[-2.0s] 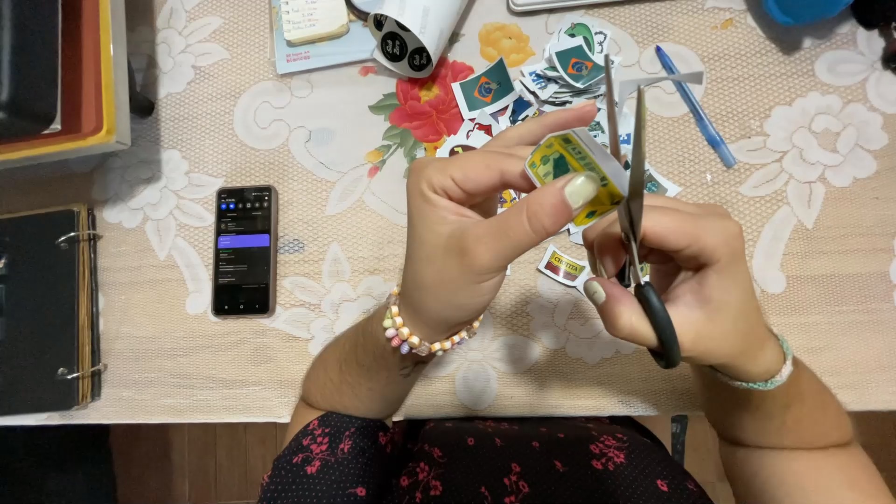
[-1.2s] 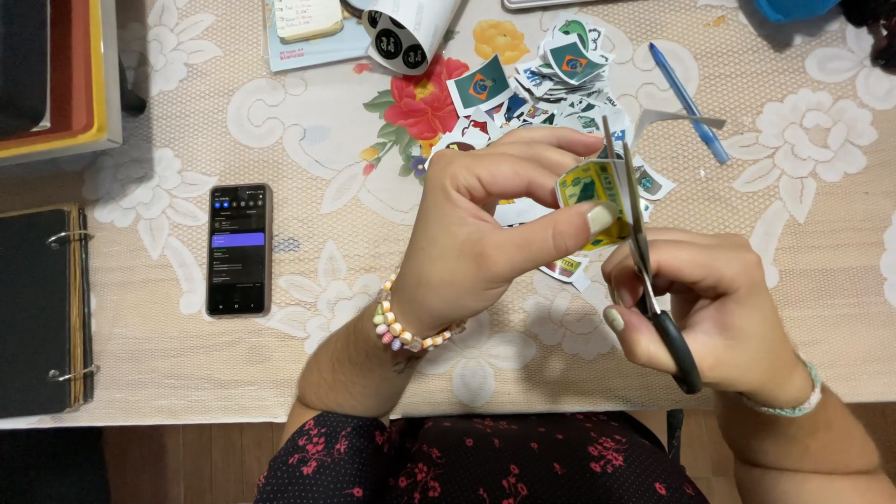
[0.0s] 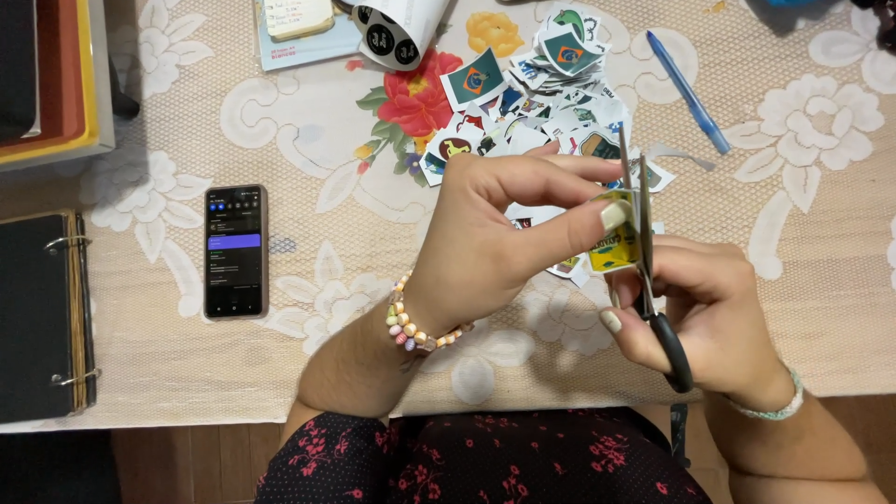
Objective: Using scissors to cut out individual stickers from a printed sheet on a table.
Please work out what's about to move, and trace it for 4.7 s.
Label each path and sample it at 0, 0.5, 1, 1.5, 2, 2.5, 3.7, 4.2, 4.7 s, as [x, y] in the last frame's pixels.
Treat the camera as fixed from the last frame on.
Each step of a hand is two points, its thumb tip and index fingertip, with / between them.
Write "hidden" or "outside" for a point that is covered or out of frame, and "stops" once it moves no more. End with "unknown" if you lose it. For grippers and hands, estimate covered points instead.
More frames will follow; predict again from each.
black-handled scissors: [644, 259] [641, 261] [645, 258] [649, 255] [667, 249] [731, 199] hidden [825, 182] [571, 227]
yellow and green sticker: [613, 232] [613, 236] [622, 243] [635, 243] [636, 239] [652, 253] [578, 211] [430, 156] [536, 247]
left hand: [612, 216]/[611, 213] [617, 216]/[611, 216] [623, 225]/[614, 229] [632, 225]/[622, 228] [628, 229]/[628, 219] [651, 261]/[650, 270] [565, 201]/[576, 189] [413, 164]/[415, 158] [518, 242]/[523, 240]
right hand: [602, 306]/[630, 316] [601, 305]/[630, 320] [603, 304]/[629, 316] [608, 302]/[633, 313] [617, 296]/[641, 300] [663, 246]/[689, 230] unknown

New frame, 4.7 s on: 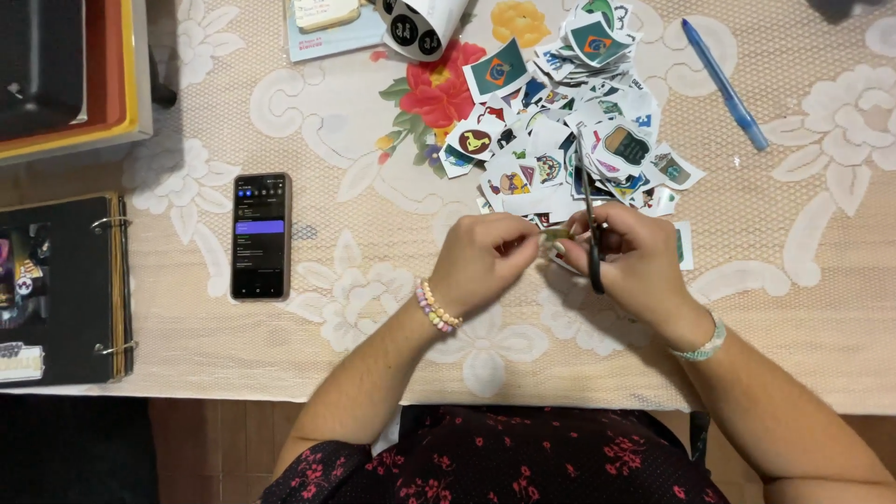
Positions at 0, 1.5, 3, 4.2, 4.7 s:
black-handled scissors: [589, 224] [656, 181] [647, 219] [630, 211] [594, 255]
yellow and green sticker: [550, 244] [392, 138] stops
brown and gray churros sticker: hidden [513, 242] [578, 230] [574, 211] [576, 212]
left hand: [534, 238]/[539, 236] [515, 243]/[515, 239] [564, 222]/[573, 247] [565, 211]/[562, 211] [566, 205]/[560, 201]
right hand: [563, 244]/[582, 231] [617, 188]/[635, 185] [595, 242]/[619, 234] [578, 230]/[601, 223] [558, 286]/[577, 275]

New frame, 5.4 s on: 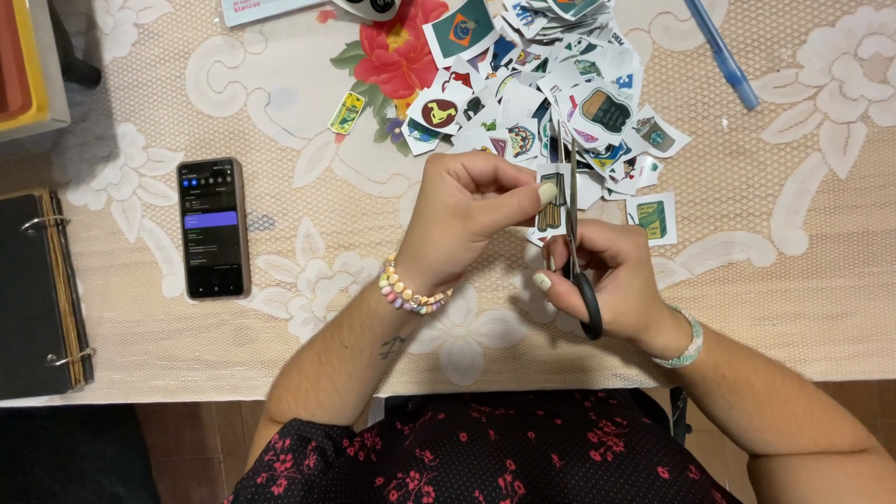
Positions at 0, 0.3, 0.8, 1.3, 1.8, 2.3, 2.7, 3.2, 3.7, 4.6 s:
black-handled scissors: [571, 238] [568, 234] [567, 232] [565, 227] [571, 228] [572, 225] [573, 222] stops
left hand: [545, 192]/[542, 187] [541, 193]/[539, 187] [540, 193]/[537, 188] [539, 194]/[536, 188] [548, 208]/[546, 201] [551, 213]/[550, 206] [552, 211]/[552, 203] [554, 193]/[556, 186] [558, 199]/[558, 191] [560, 197]/[558, 183]
right hand: [535, 273]/[558, 269] [536, 271]/[558, 270] [534, 270]/[557, 269] [541, 263]/[558, 267] [540, 263]/[561, 267] [543, 258]/[563, 264] stops

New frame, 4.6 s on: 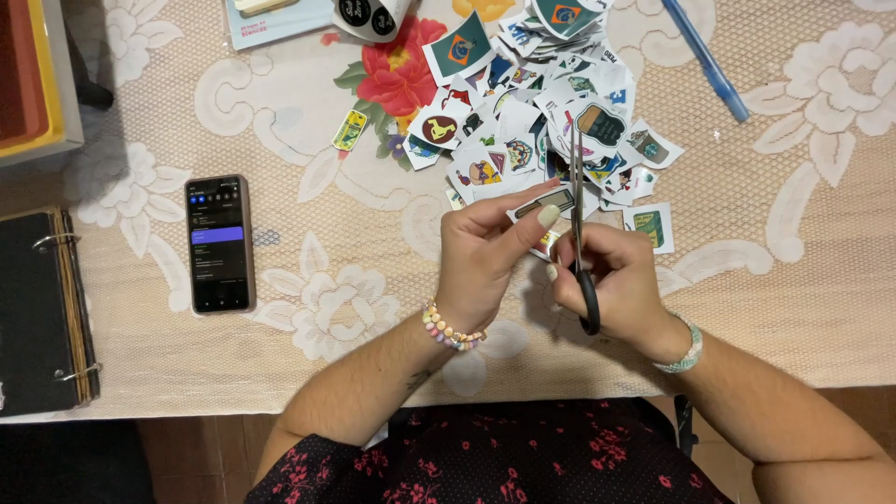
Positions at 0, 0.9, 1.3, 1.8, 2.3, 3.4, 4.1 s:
black-handled scissors: [578, 232] [571, 231] [599, 226] [665, 219] [644, 250] [630, 261] [629, 259]
brown and gray churros sticker: [542, 210] [536, 204] [569, 197] [647, 185] [631, 185] [616, 200] [622, 206]
left hand: [557, 209]/[556, 196] [551, 206]/[548, 196] [585, 197]/[585, 187] [673, 181]/[660, 174] [635, 183]/[617, 192] [621, 201]/[609, 207] [613, 202]/[613, 195]
right hand: [542, 266]/[561, 269] [540, 268]/[559, 270] [556, 255]/[574, 259] [605, 245]/[627, 251] [591, 279]/[617, 284] [585, 292]/[606, 293] [583, 294]/[603, 300]

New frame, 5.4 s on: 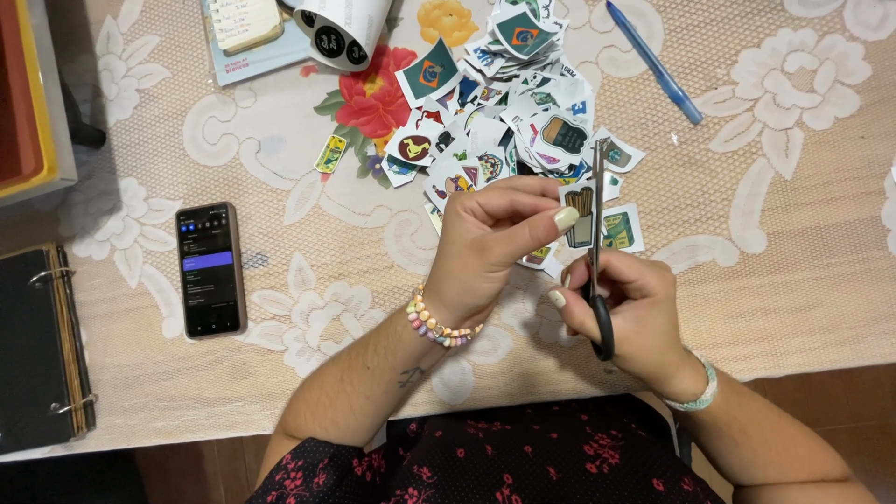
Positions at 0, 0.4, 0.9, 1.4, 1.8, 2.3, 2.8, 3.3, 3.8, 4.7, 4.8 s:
black-handled scissors: [595, 252] [645, 242] [730, 199] [649, 238] [583, 270] [579, 269] [578, 267] [576, 268] [575, 271] [568, 270] [567, 272]
brown and gray churros sticker: [578, 216] [575, 220] [581, 233] [551, 225] [554, 251] [551, 256] [549, 256] [544, 253] [543, 244] [522, 231] [521, 235]
left hand: [571, 218]/[566, 208] [568, 221]/[564, 210] [568, 239]/[567, 223] [541, 217]/[543, 199] [542, 244]/[545, 240] [541, 250]/[543, 247] [540, 250]/[541, 247] [539, 249]/[539, 237] stops
right hand: [549, 291]/[569, 290] [587, 279]/[614, 265] [655, 229]/[696, 231] unknown

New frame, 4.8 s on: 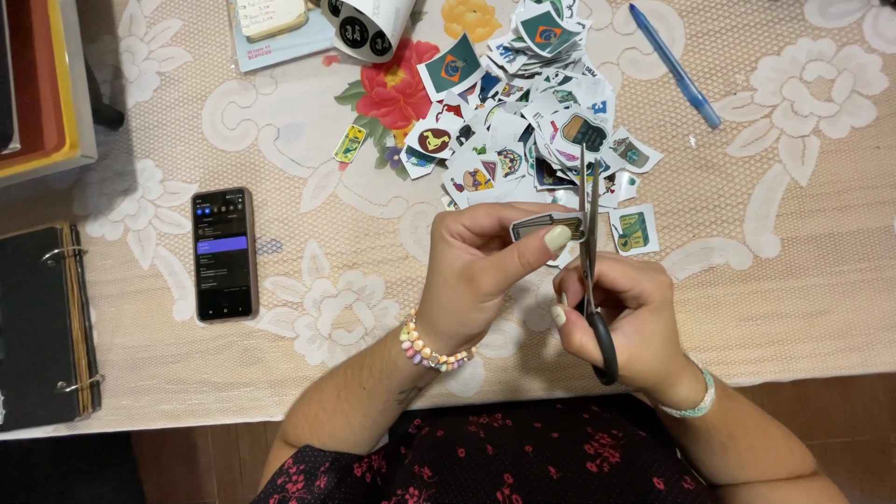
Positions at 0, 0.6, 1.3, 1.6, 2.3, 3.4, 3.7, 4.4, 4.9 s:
brown and gray churros sticker: [547, 227] [549, 232] [552, 237] [551, 239] [549, 245] [551, 224] [553, 222] [560, 233] [562, 238]
left hand: [566, 234]/[563, 227] [563, 245]/[559, 233] [566, 248]/[563, 235] [565, 247]/[562, 234] [564, 248]/[561, 238] [546, 228]/[541, 226] [554, 223]/[546, 224] [562, 237]/[556, 230] [568, 242]/[561, 235]

